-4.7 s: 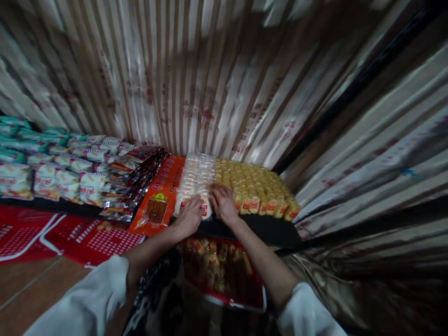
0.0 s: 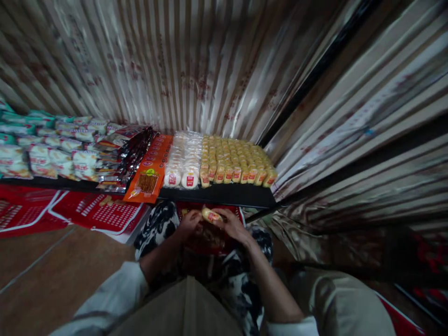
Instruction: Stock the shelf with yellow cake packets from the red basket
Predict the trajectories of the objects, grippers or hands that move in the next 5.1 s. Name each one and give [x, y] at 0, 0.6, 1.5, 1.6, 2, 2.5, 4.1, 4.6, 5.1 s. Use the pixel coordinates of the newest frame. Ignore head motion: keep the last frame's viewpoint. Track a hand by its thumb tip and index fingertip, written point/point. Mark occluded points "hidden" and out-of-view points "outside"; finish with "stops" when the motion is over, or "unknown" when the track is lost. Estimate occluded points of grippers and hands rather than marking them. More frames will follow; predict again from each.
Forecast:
yellow cake packet with red label: [213, 218] [210, 206] [220, 182] [219, 180] [214, 178] stops
left hand: [201, 213]/[203, 215] [202, 209]/[201, 209] [206, 191]/[207, 182] [208, 190]/[209, 181] [206, 188]/[209, 178] [204, 189]/[210, 178] unknown
right hand: [215, 222]/[211, 213] [215, 208]/[218, 202] [222, 187]/[223, 183] [222, 184]/[222, 180] [216, 181]/[218, 176] [218, 180]/[218, 178] unknown

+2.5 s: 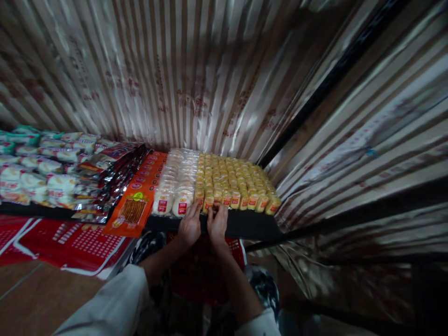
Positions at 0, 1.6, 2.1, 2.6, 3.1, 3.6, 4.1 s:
yellow cake packet with red label: hidden hidden hidden [199, 255] [213, 241] [223, 212] [217, 205]

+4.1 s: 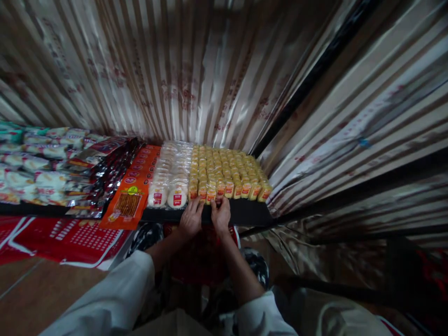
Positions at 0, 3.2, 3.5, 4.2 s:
yellow cake packet with red label: hidden [205, 235] [208, 228] [225, 198]
right hand: [214, 200]/[215, 200] [215, 234]/[208, 239] [215, 231]/[215, 223] [222, 203]/[230, 197]

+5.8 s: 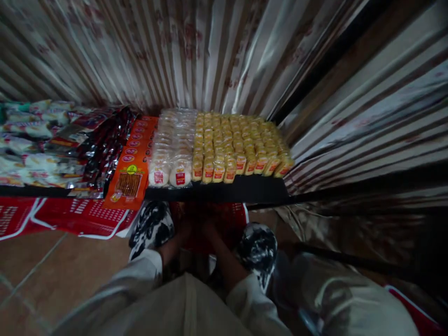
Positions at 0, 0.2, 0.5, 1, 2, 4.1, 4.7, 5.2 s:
yellow cake packet with red label: hidden hidden hidden hidden [244, 187] [241, 169] stops

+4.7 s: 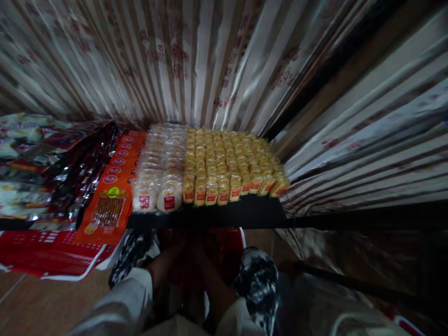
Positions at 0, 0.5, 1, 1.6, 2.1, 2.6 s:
yellow cake packet with red label: hidden hidden [214, 243] [261, 205] [252, 192] [251, 190]

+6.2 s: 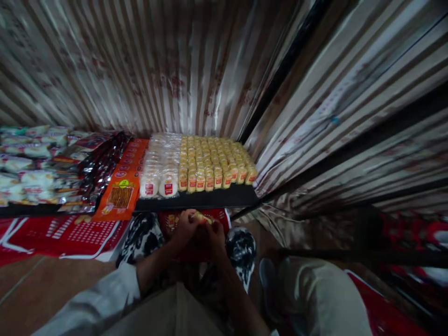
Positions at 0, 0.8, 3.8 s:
yellow cake packet with red label: [202, 219] [238, 185] [246, 187]
left hand: [195, 218]/[196, 213] [234, 189]/[238, 180] unknown

